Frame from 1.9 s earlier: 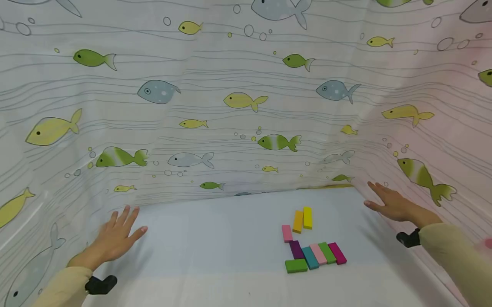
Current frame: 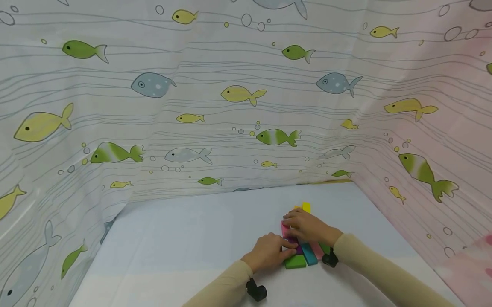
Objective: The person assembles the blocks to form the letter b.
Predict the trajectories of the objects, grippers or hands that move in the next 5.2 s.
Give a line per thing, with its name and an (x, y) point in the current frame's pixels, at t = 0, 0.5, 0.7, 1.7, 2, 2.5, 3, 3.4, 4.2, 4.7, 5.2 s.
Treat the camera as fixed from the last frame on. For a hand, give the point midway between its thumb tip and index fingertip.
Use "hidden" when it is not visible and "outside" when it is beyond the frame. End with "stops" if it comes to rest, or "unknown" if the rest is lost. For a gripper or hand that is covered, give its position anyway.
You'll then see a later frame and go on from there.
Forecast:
purple block: (296, 246) (289, 245) (284, 245) (244, 261) (235, 266) (227, 271) (226, 277) stops
bright pink block: (286, 229) (284, 228) (282, 228) (242, 241) (233, 244) (226, 250) (224, 255) stops
left hand: (294, 251) (286, 250) (282, 251) (242, 266) (231, 271) (223, 277) (221, 282) (223, 278) (222, 277) (221, 274) (225, 269)
right hand: (280, 230) (278, 229) (275, 229) (233, 242) (224, 247) (218, 252) (215, 256) (215, 257) (219, 255) (219, 256) (227, 248)

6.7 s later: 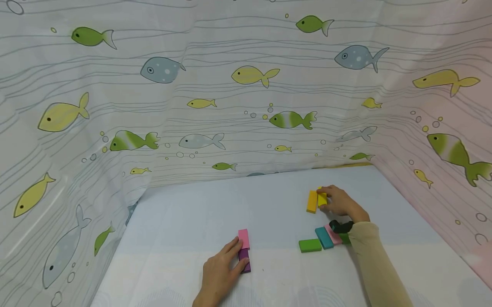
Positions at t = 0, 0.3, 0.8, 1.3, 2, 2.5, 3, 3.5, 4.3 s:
yellow block: (322, 198) (322, 197) (322, 197) (322, 195) (323, 196) (323, 194) (324, 192) (296, 190) (250, 213)
right hand: (315, 202) (316, 198) (318, 201) (318, 198) (318, 198) (320, 197) (322, 194) (294, 192) (246, 216)

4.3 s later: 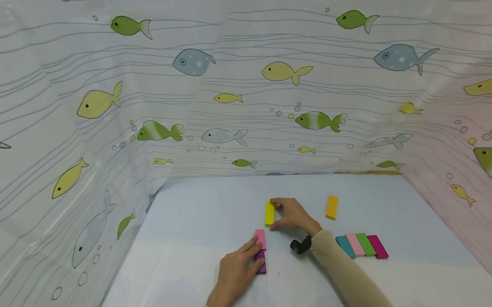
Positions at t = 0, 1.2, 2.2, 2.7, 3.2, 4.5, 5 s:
yellow block: (270, 214) (261, 217) stops
right hand: (265, 216) (257, 218) (256, 217) (256, 217) (256, 217) (254, 216) (266, 204)

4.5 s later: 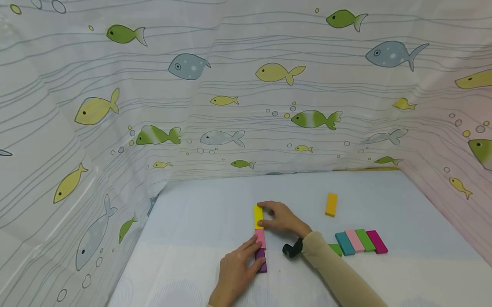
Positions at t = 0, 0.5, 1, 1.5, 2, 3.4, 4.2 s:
orange block: (331, 205) (331, 205) (331, 205) (331, 205) (327, 203) (281, 191) (264, 190)
right hand: (253, 215) (264, 203) (322, 199) (332, 205) (323, 204) (277, 193) (260, 192)

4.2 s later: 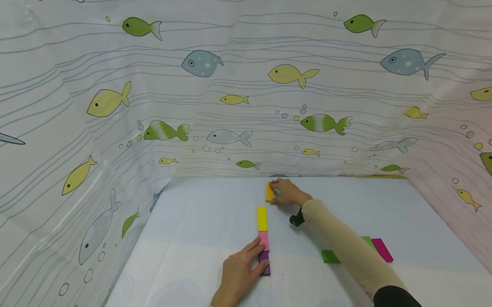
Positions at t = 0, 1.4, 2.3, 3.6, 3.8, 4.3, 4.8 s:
green block: (331, 257) (331, 257) (331, 257) (331, 257) (331, 257) (334, 254) (324, 243)
right hand: (265, 194) (256, 196) (257, 196) (327, 230) (329, 243) (334, 255) (326, 245)

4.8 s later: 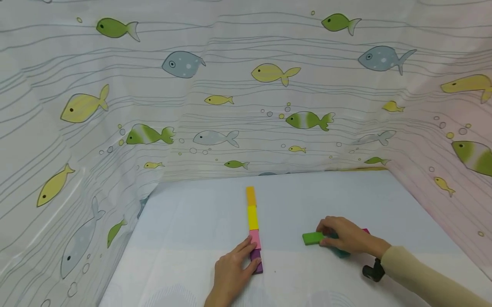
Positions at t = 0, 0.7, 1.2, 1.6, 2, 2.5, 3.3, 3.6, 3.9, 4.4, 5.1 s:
green block: (313, 238) (298, 223) (289, 217) (286, 216) (282, 216) stops
right hand: (315, 240) (300, 225) (291, 219) (287, 218) (283, 218) (280, 220) (280, 221) (280, 220) (281, 220) (306, 222) (315, 222)

